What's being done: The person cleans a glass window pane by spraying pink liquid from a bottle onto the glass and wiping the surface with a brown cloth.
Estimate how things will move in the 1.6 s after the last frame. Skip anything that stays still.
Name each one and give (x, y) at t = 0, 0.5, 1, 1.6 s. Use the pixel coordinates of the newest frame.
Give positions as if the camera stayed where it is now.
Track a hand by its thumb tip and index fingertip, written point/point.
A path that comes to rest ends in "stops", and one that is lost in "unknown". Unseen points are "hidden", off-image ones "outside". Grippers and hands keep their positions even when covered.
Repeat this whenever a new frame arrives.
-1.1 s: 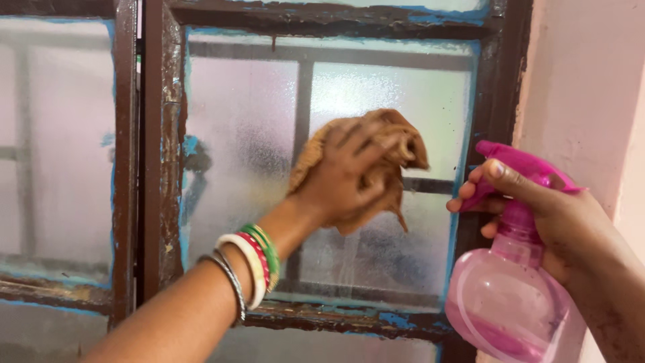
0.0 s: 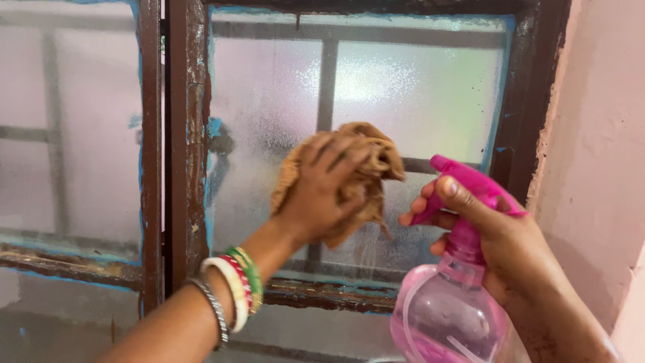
brown cloth: (340, 182) (329, 178) (300, 147) (290, 119)
pink spray bottle: (458, 277) (444, 274) (428, 266) (410, 255)
left hand: (369, 194)/(369, 148) (361, 182)/(360, 137) (317, 141)/(327, 97) (323, 107)/(292, 56)
right hand: (449, 179)/(431, 173) (436, 185)/(421, 194) (413, 167)/(400, 168) (393, 159)/(383, 172)

